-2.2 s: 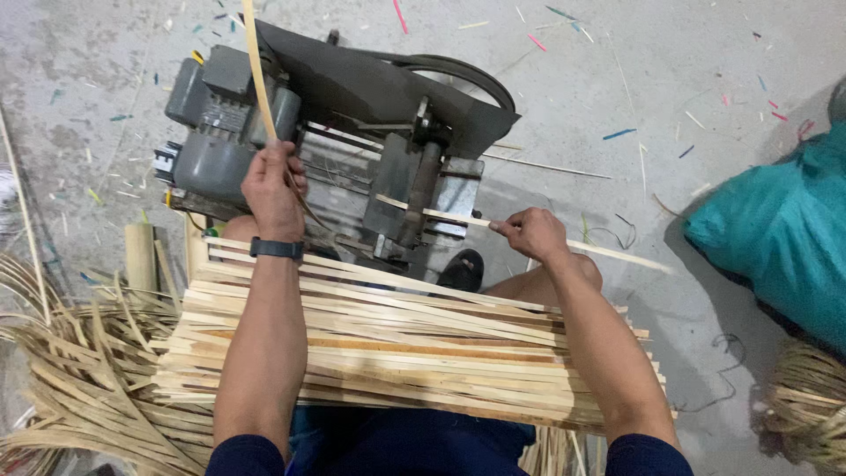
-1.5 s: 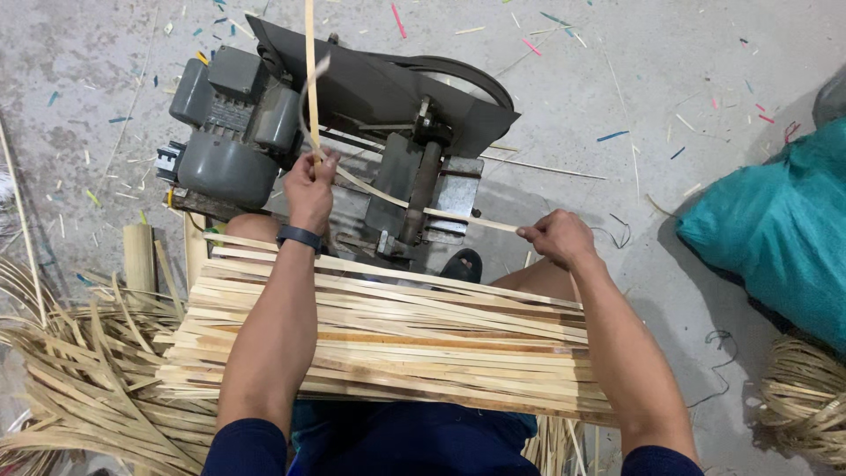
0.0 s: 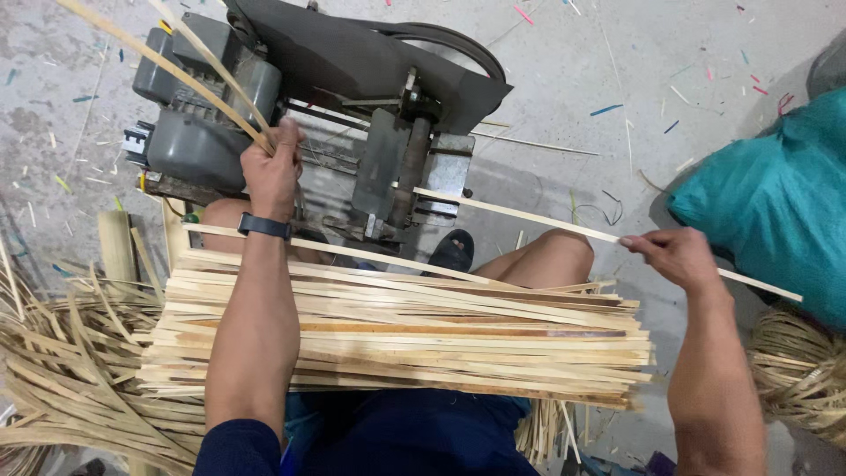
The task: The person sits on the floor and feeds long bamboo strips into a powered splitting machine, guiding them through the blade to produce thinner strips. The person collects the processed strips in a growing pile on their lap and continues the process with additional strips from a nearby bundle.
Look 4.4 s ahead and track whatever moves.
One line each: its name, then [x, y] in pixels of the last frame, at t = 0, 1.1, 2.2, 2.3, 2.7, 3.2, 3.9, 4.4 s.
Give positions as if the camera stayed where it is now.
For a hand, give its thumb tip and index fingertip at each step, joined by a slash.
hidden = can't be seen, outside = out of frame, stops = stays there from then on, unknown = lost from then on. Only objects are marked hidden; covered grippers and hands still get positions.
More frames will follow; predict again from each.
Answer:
bunch of thin split bamboo strips: [238, 119] [255, 121] [237, 117] [237, 119] [251, 120] [262, 110] [240, 108] [242, 116]
bamboo strip: [601, 237] [302, 149] hidden hidden hidden hidden hidden hidden
bamboo strip: [403, 262] [417, 270] [648, 248] [635, 245] [502, 218] [332, 162] [286, 145] hidden
bamboo strip: hidden hidden [409, 262] [409, 262] [409, 262] [418, 260] [652, 258] [536, 226]
left hand: [288, 120]/[301, 141] [308, 143]/[311, 134] [275, 122]/[277, 122] [282, 120]/[285, 116] [328, 152]/[294, 129] [312, 137]/[316, 138] [285, 127]/[296, 130] [315, 137]/[290, 139]
right hand: [623, 243]/[638, 247] [486, 284]/[485, 281] [655, 249]/[673, 249] [649, 249]/[666, 247] [606, 245]/[624, 250] [509, 265]/[510, 251] [667, 261]/[680, 265] [590, 240]/[600, 235]

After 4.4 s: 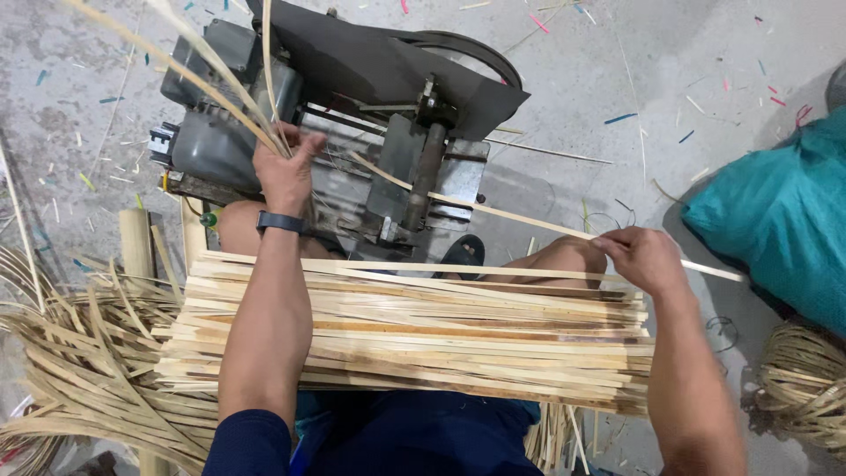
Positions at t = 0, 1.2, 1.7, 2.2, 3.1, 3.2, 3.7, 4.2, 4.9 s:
bunch of thin split bamboo strips: [254, 112] [244, 104] [256, 110] [281, 105] [245, 101] [251, 104] [263, 119] [273, 112] [261, 109]
bamboo strip: [420, 267] [644, 248] [457, 200] [308, 141] hidden hidden hidden hidden hidden
bamboo strip: hidden hidden hidden [439, 282] [644, 245] [610, 241] [442, 201] [303, 134] hidden
left hand: [324, 134]/[300, 136] [281, 110]/[277, 115] [326, 143]/[286, 128] [320, 133]/[317, 128] [282, 113]/[281, 117] [294, 115]/[299, 128] [331, 150]/[307, 136] [310, 129]/[304, 124] [303, 119]/[294, 122]
right hand: [596, 241]/[606, 236] [646, 248]/[661, 253] [537, 251]/[541, 233] [499, 298]/[505, 290] [633, 246]/[652, 249] [608, 242]/[621, 242] [595, 237]/[609, 229] [478, 285]/[478, 276] [633, 249]/[650, 249]

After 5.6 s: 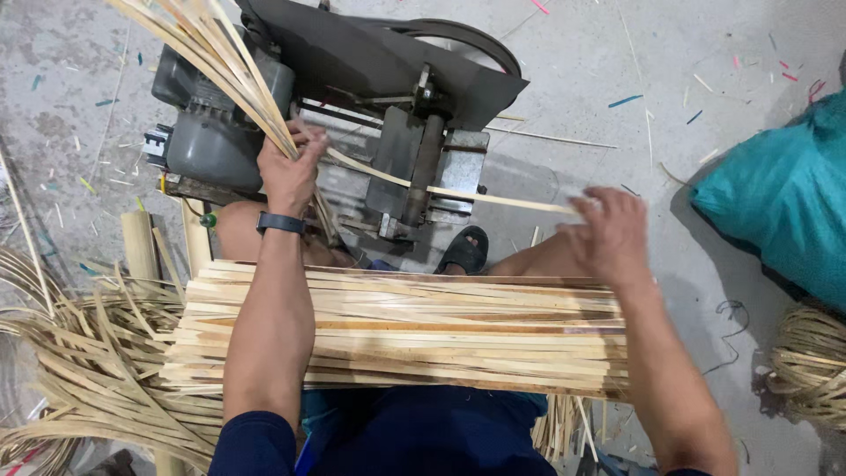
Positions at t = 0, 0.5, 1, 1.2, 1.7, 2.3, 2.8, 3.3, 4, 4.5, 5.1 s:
bunch of thin split bamboo strips: [262, 108] [274, 101] [245, 99] [245, 98] [232, 107] [259, 104] [269, 95] [214, 112] [255, 103] [235, 93] [188, 93]
bamboo strip: [390, 178] [293, 123] [271, 131] [268, 130] hidden hidden hidden hidden hidden hidden hidden
bamboo strip: hidden hidden [631, 270] [630, 270] [640, 246] [447, 193] [283, 122] hidden hidden hidden hidden
bamboo strip: hidden hidden [631, 254] [638, 252] [640, 231] [630, 212] [658, 235] [602, 229] [348, 160] [261, 120] hidden
bamboo strip: hidden hidden hidden hidden hidden hidden hidden hidden hidden [550, 251] [626, 240]
left hand: [324, 135]/[303, 121] [316, 128]/[313, 122] [284, 113]/[286, 119] [280, 115]/[283, 121] [285, 117]/[270, 127] [330, 145]/[304, 128] [311, 128]/[312, 131] [265, 120]/[257, 133] [309, 125]/[295, 126] [275, 103]/[270, 100] [233, 106]/[234, 114]
right hand: [564, 229]/[574, 203] [521, 274]/[521, 269] [644, 265]/[646, 263] [640, 265]/[649, 266] [632, 237]/[651, 235] [627, 223]/[644, 219] [648, 241]/[664, 234] [602, 235]/[614, 226] [518, 290]/[517, 283] [601, 264]/[598, 257] [648, 246]/[659, 241]

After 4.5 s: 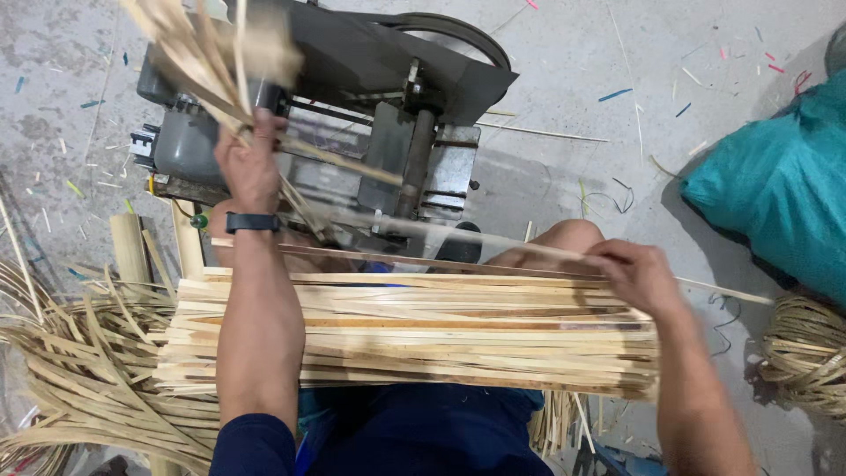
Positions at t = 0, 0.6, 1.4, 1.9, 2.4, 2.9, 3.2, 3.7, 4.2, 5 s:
bunch of thin split bamboo strips: [225, 99] [177, 100] [216, 103] [250, 95] [201, 103] [240, 98] [249, 94] [186, 102] [202, 107] [244, 99]
bamboo strip: [542, 250] [616, 237] [343, 159] [282, 102] hidden hidden hidden hidden hidden hidden
bamboo strip: [423, 262] [423, 262] [447, 266] [658, 245] [563, 222] [360, 170] [274, 121] [235, 149] hidden hidden
bamboo strip: hidden hidden hidden hidden hidden hidden [477, 277] [644, 244] [549, 218] [279, 125]
left hand: [265, 108]/[260, 105] [223, 112]/[224, 120] [299, 142]/[266, 116] [297, 123]/[294, 123] [285, 130]/[268, 139] [310, 139]/[276, 114] [301, 123]/[285, 117] [239, 106]/[231, 111] [282, 124]/[250, 110] [297, 127]/[291, 129]
right hand: [592, 261]/[589, 254] [637, 242]/[648, 238] [522, 277]/[522, 270] [682, 252]/[701, 259] [607, 239]/[616, 226] [512, 280]/[512, 273] [552, 284]/[555, 276] [680, 256]/[708, 263] [604, 241]/[615, 225] [568, 267]/[566, 262]

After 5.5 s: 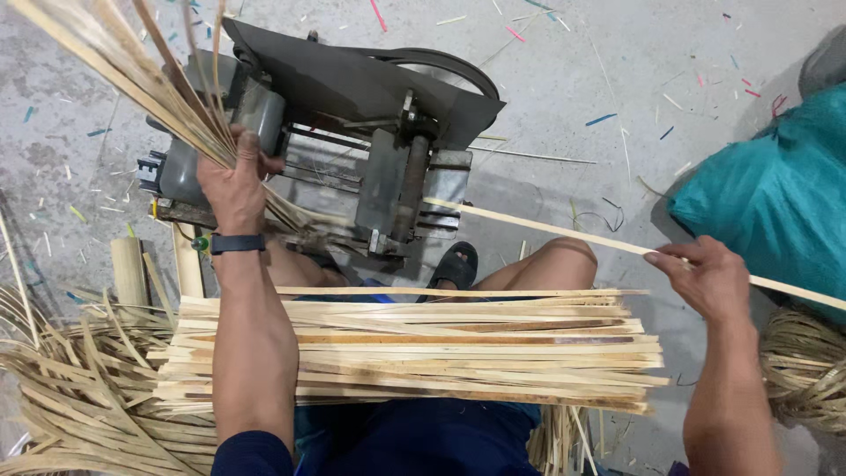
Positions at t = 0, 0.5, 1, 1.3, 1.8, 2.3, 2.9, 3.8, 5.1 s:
bunch of thin split bamboo strips: [198, 126] [233, 130] [258, 125] [250, 123] [216, 126] [249, 130] [245, 123] [203, 128] [253, 125]
bamboo strip: [641, 251] [490, 218] [312, 164] [267, 136] hidden hidden hidden hidden hidden
bamboo strip: [430, 291] [430, 291] [530, 258] [651, 255] [572, 234] [369, 189] [264, 130] hidden hidden
bamboo strip: hidden hidden hidden hidden hidden hidden hidden [630, 252] [274, 125]
left hand: [249, 137]/[242, 135] [304, 158]/[274, 134] [307, 148]/[298, 148] [291, 144]/[289, 143] [283, 146]/[262, 158] [304, 153]/[282, 138] [292, 134]/[280, 126] [254, 134]/[245, 128] [293, 141]/[292, 145]
right hand: [648, 257]/[662, 250] [553, 272]/[554, 249] [587, 276]/[585, 272] [669, 259]/[683, 259] [584, 251]/[589, 229] [491, 307]/[490, 308] [508, 310]/[508, 303] [646, 255]/[659, 252] [677, 264]/[696, 267]

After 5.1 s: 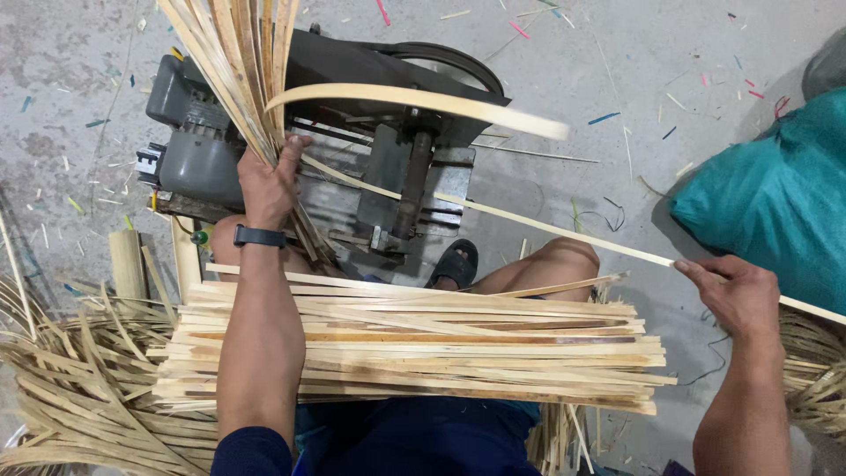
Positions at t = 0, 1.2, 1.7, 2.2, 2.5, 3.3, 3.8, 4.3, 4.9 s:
bunch of thin split bamboo strips: [254, 119] [255, 122] [219, 119] [214, 128] [213, 127] [216, 126] [229, 132] [251, 122] [238, 118]
bamboo strip: [654, 259] [308, 158] [252, 133] hidden hidden hidden hidden hidden hidden
bamboo strip: hidden hidden [588, 275] [623, 256] [643, 260] [636, 254] [518, 226] [320, 168] [267, 142]
bamboo strip: hidden hidden [528, 295] [610, 284] [604, 284] [604, 283] [511, 264] [562, 266] [666, 272]
left hand: [295, 135]/[293, 139] [300, 135]/[289, 130] [265, 125]/[260, 125] [260, 129]/[247, 133] [261, 126]/[246, 131] [271, 133]/[247, 135] [302, 154]/[259, 130] [305, 145]/[290, 147] [285, 139]/[276, 140]
right hand: [679, 264]/[697, 267] [512, 312]/[518, 303] [617, 287]/[623, 275] [640, 268]/[656, 264] [663, 264]/[683, 274] [660, 265]/[683, 261] [593, 270]/[616, 250] [683, 278]/[691, 271] [739, 292]/[751, 297]

